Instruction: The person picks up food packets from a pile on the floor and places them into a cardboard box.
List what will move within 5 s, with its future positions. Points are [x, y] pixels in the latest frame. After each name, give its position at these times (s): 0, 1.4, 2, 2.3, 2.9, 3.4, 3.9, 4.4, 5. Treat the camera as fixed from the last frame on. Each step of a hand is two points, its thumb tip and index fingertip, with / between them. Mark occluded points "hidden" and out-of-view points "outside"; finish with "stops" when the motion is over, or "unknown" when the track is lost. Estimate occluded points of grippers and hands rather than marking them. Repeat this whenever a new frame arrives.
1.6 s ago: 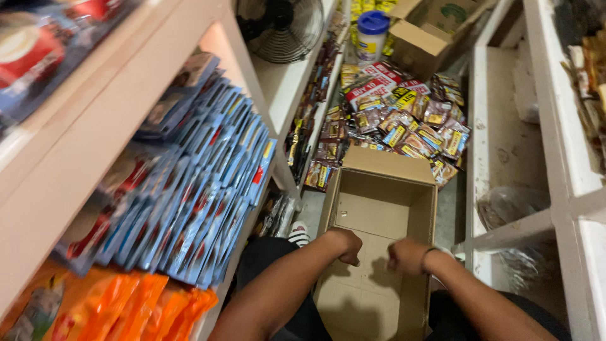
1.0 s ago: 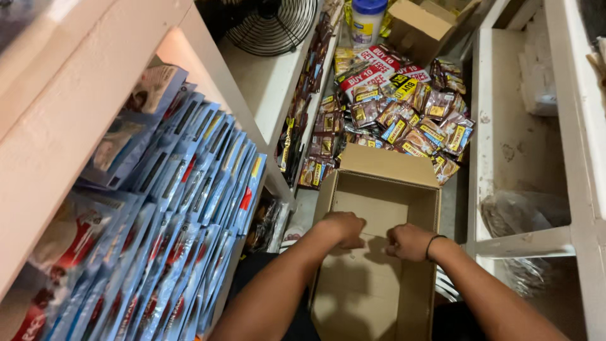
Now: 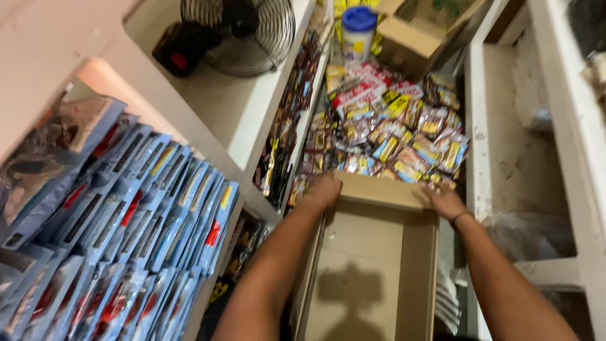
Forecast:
open plain cardboard box: [371, 265] [370, 266] [369, 290] stops
black portable fan: [232, 21] [232, 21] [232, 21] [232, 21] [232, 21] [225, 11] [227, 7] [225, 23] [247, 57]
strip of brown Energen sachets: [402, 170] [402, 170] [390, 176] [380, 181] [367, 255] [394, 223] [394, 221] [391, 259] [397, 266]
left hand: [334, 188]/[335, 185] [369, 199]/[363, 198] [387, 174]/[383, 170] [376, 154]/[373, 155] [260, 65]/[195, 73] [200, 19]/[195, 33] [221, 13]/[200, 37] [238, 41]/[197, 67] [371, 188]/[391, 216]
right hand: [419, 184]/[432, 182] [411, 214]/[408, 210] [372, 266]/[374, 227] [381, 215]/[382, 214] [398, 207]/[387, 209] [408, 202]/[401, 200] [414, 210]/[409, 208] [409, 223]/[401, 219] [402, 226]/[393, 213]

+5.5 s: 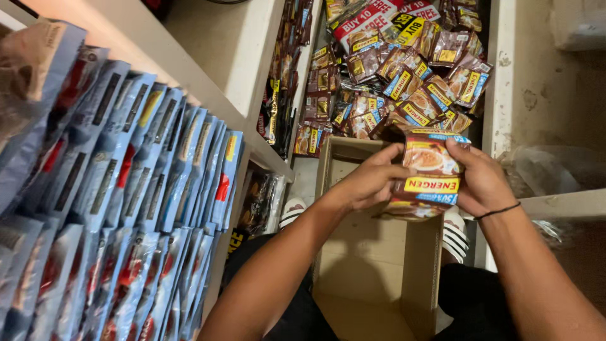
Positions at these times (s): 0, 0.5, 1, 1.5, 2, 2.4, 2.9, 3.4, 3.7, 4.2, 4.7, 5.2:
strip of brown Energen sachets: [429, 175] [405, 166] [417, 166] [411, 173] [389, 178] [411, 171] [399, 156] [405, 141] [402, 147] [433, 136] [433, 136] [420, 145]
left hand: [415, 166]/[423, 148] [384, 124]/[399, 122] [378, 131]/[409, 159] [398, 150]/[404, 145] [377, 121]/[394, 138] [405, 178]/[416, 165] [382, 133]/[391, 124] [387, 131]/[392, 110] [380, 120]/[374, 95] [409, 158]/[412, 133] [411, 148]/[413, 134] [409, 149]/[409, 139]
right hand: [451, 138]/[430, 142] [439, 166]/[413, 164] [451, 140]/[430, 132] [462, 129]/[411, 140] [445, 143]/[388, 169] [468, 127]/[412, 139] [417, 169]/[401, 163] [410, 175]/[407, 171] [418, 168]/[416, 159] [464, 137]/[461, 131] [462, 135]/[474, 124] [450, 143]/[460, 115]

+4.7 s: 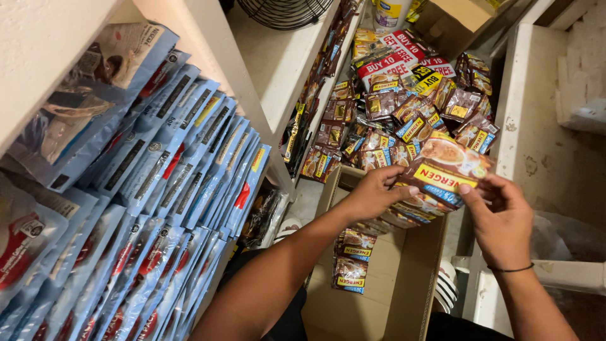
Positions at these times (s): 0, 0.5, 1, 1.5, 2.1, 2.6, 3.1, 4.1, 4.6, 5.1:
strip of brown Energen sachets: [437, 185] [424, 192] [438, 191] [446, 193] [437, 209] [435, 213] [430, 218] [476, 209] [467, 199] [438, 219]
left hand: [416, 192]/[419, 180] [414, 193]/[414, 183] [401, 217]/[398, 182] [404, 225]/[405, 216] [406, 218]/[419, 208] [411, 222]/[427, 213] [407, 222]/[425, 207] [386, 260]/[382, 249] [410, 240]/[427, 236] [389, 168]/[438, 198]
right hand: [465, 189]/[477, 182] [452, 195]/[464, 170] [483, 192]/[502, 161] [501, 185]/[520, 156] [468, 199]/[468, 179] [458, 208]/[463, 190] [461, 206]/[462, 193] [599, 199]/[605, 193] [591, 196]/outside [491, 221]/[498, 212]

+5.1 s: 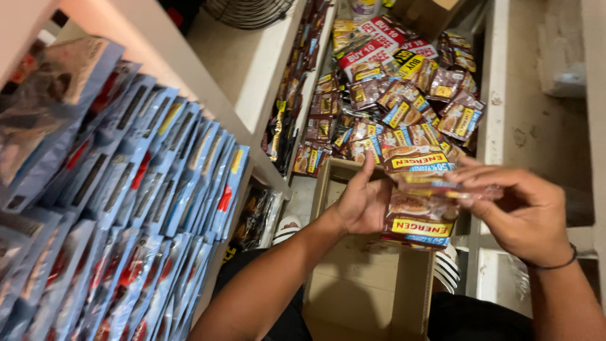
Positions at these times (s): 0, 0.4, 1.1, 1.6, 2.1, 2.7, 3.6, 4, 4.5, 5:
strip of brown Energen sachets: [420, 199] [401, 178] [484, 161] [442, 176] [403, 182] [449, 174] [420, 195] [413, 174] [405, 147] [374, 197]
left hand: [368, 155]/[421, 178] [396, 188]/[408, 168] [364, 195]/[386, 221] [350, 140]/[408, 151] [402, 166]/[413, 158] [397, 161]/[411, 165] [429, 182]/[428, 171] [424, 174]/[418, 161] [394, 126]/[391, 111] [356, 190]/[353, 189]
right hand: [468, 195]/[473, 185] [444, 207]/[443, 195] [532, 151]/[536, 122] [506, 188]/[477, 159] [422, 185]/[437, 163] [472, 179]/[455, 155] [425, 187]/[439, 164] [424, 178]/[447, 132] [451, 193]/[443, 145] [403, 202]/[406, 202]

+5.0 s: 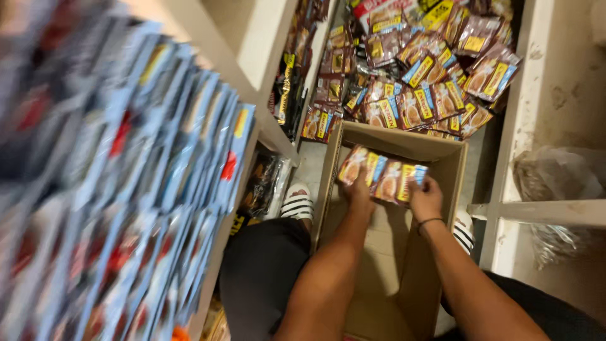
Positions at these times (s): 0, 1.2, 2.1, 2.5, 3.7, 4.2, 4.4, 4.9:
strip of brown Energen sachets: [383, 176] [366, 157] [362, 205] stops
strip of brown Energen sachets: [415, 105] [415, 105] [415, 105] [415, 105] [413, 118] [409, 138] [420, 166] [397, 156]
left hand: [362, 167]/[359, 165] [369, 184]/[357, 172] [345, 244]/[344, 233] [375, 177]/[372, 172] [407, 98]/[400, 88] [377, 139]/[382, 126] [393, 173]/[394, 150] [379, 125]/[389, 130]
right hand: [412, 180]/[415, 181] [374, 187]/[393, 168] [363, 252]/[363, 235] [362, 283]/[368, 263] [385, 241]/[389, 213] [422, 164]/[415, 153] [469, 141]/[444, 141] [447, 163]/[420, 164]

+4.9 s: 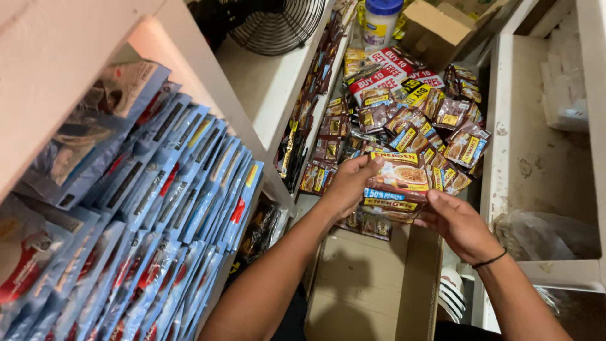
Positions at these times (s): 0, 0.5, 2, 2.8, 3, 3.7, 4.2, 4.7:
strip of brown Energen sachets: [396, 186] [405, 190] [404, 170] [407, 214] [415, 206] [417, 209] [417, 210] [432, 198]
left hand: [380, 158]/[388, 164] [382, 158]/[390, 173] [400, 173]/[401, 165] [410, 208]/[412, 202] [416, 218]/[398, 189] [419, 201]/[416, 184] [420, 201]/[413, 185] [417, 210]/[412, 184]
right hand: [439, 193]/[417, 195] [431, 198]/[426, 189] [482, 180]/[452, 184] [441, 186]/[419, 181] [472, 179]/[435, 171] [440, 192]/[440, 177] [438, 192]/[444, 176] [452, 191]/[454, 176]

